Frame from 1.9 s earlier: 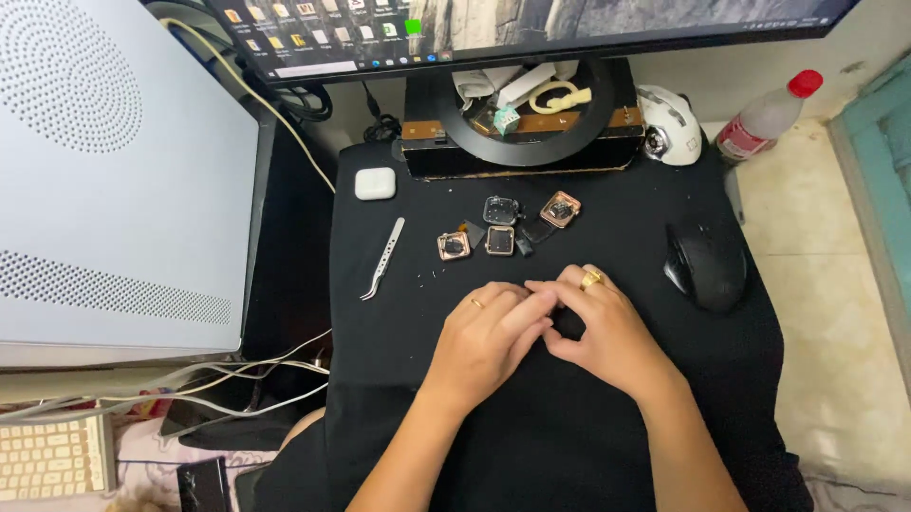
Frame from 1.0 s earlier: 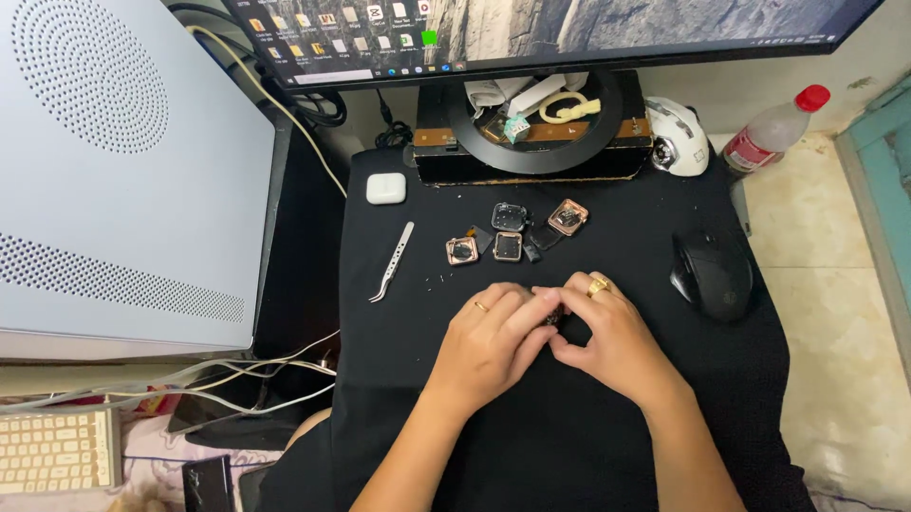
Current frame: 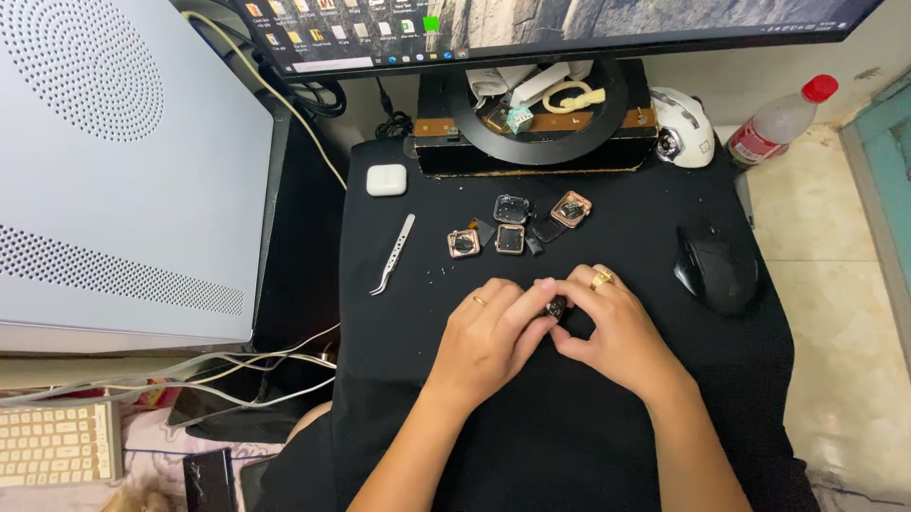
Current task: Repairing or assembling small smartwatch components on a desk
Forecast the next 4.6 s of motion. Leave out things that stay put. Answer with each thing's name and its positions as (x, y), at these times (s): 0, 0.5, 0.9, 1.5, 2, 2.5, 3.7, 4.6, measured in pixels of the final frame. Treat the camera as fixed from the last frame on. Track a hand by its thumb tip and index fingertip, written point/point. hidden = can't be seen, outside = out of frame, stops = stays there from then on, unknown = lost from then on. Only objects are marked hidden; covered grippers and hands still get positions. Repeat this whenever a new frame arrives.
black open smartwatch body: (558, 306) (554, 305) (554, 305) (544, 304) (540, 304) (538, 300) (435, 195) (435, 187)
black precision screwdriver: hidden hidden hidden (460, 274) (396, 255) (346, 254) (347, 258) (376, 250)
left hand: (546, 318)/(554, 280) (542, 318)/(547, 276) (543, 311)/(546, 270) (485, 282)/(429, 227) (409, 257)/(398, 244) (365, 252)/(350, 241) (365, 255)/(349, 239) (394, 255)/(386, 234)
right hand: (556, 330)/(551, 304) (554, 330)/(548, 300) (552, 327)/(547, 295) (550, 325)/(540, 287) (548, 324)/(536, 286) (547, 321)/(539, 283) (454, 208)/(450, 180) (517, 262)/(507, 227)

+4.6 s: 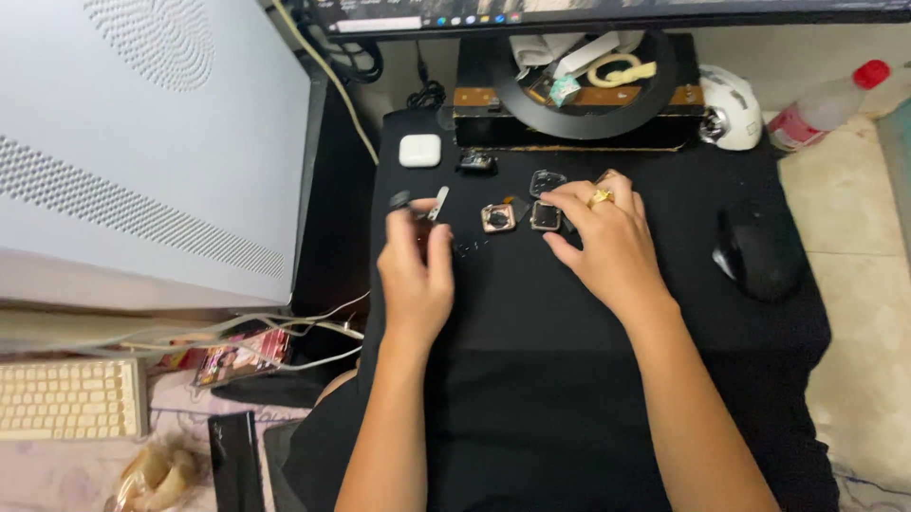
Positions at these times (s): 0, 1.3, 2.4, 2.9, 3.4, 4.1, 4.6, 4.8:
pale gold-rimmed smartwatch body: (547, 216) (564, 277) (547, 281) stops
black precision screwdriver: (419, 220) (418, 241) (420, 216) (431, 221) (493, 240) (500, 243) (512, 249) (518, 251)
left hand: (437, 226)/(429, 205) (409, 226)/(434, 225) (426, 220)/(377, 180) (439, 225)/(378, 184) (505, 246)/(451, 200) (510, 249)/(461, 201) (520, 258)/(476, 205) (528, 264)/(492, 210)
right hand: (554, 240)/(548, 204) (557, 291)/(558, 261) (544, 300)/(545, 272) (545, 286)/(547, 254) (544, 275)/(548, 270) (551, 272)/(555, 277) stops

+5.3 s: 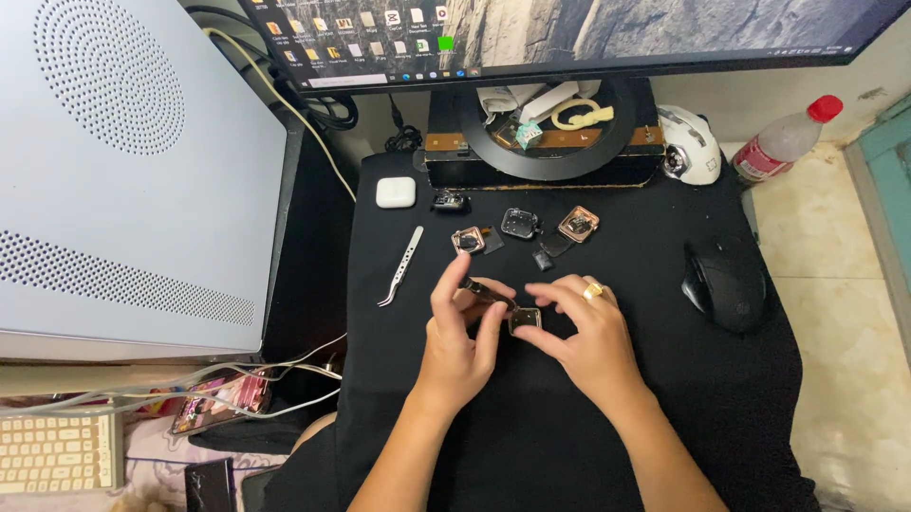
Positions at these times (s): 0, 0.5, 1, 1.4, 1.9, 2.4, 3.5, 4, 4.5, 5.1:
black precision screwdriver: (487, 293) (479, 294) (490, 297) (496, 296) (501, 298) (502, 301) (519, 310) hidden hidden hidden
left hand: (497, 305)/(461, 255) (490, 299)/(451, 258) (505, 307)/(483, 263) (508, 306)/(490, 263) (510, 306)/(497, 267) (514, 309)/(508, 271) (517, 316)/(529, 289) stops
right hand: (516, 327)/(527, 298) (519, 342)/(524, 319) (519, 339)/(527, 331) (519, 337)/(525, 330) (518, 336)/(522, 330) (519, 338)/(525, 331) (518, 348)/(520, 334) stops

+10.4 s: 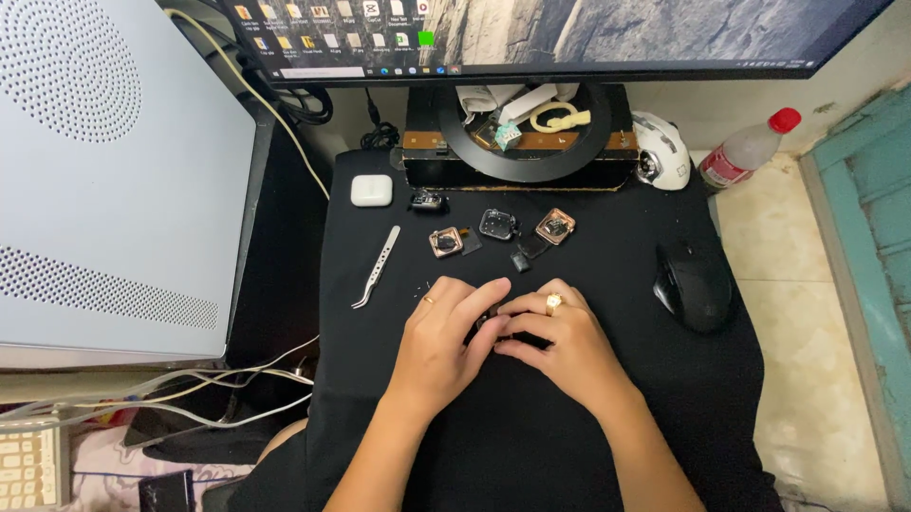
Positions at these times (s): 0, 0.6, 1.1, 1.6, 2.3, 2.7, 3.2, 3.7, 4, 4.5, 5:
black precision screwdriver: (488, 313) (490, 313) (493, 307) (497, 311) hidden hidden hidden (492, 309) (484, 302) (376, 263) (376, 262)
left hand: (500, 316)/(506, 281) (501, 318)/(506, 282) (504, 314)/(509, 281) (508, 316)/(511, 284) (504, 320)/(513, 290) (506, 321)/(516, 288) (498, 316)/(511, 287) (498, 318)/(508, 283) (491, 311)/(491, 274) (384, 270)/(338, 226) (381, 269)/(341, 224)
right hand: (496, 343)/(506, 337) (498, 345)/(504, 335) outside unknown

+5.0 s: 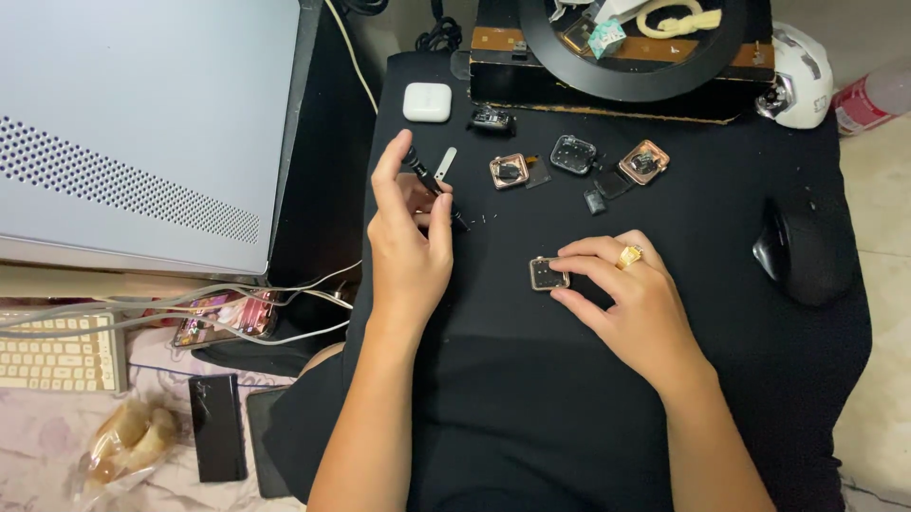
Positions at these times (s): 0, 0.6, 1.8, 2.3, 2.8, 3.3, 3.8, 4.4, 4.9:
black precision screwdriver: (433, 186) (509, 216) (532, 226) (536, 236) (542, 234) (552, 241) hidden hidden hidden
left hand: (437, 196)/(397, 136) (515, 227)/(466, 163) (541, 238)/(501, 176) (550, 243)/(528, 190) (553, 242)/(544, 191) (561, 246)/(561, 197) (574, 251)/(602, 221) (580, 262)/(597, 223) (578, 258)/(596, 232)

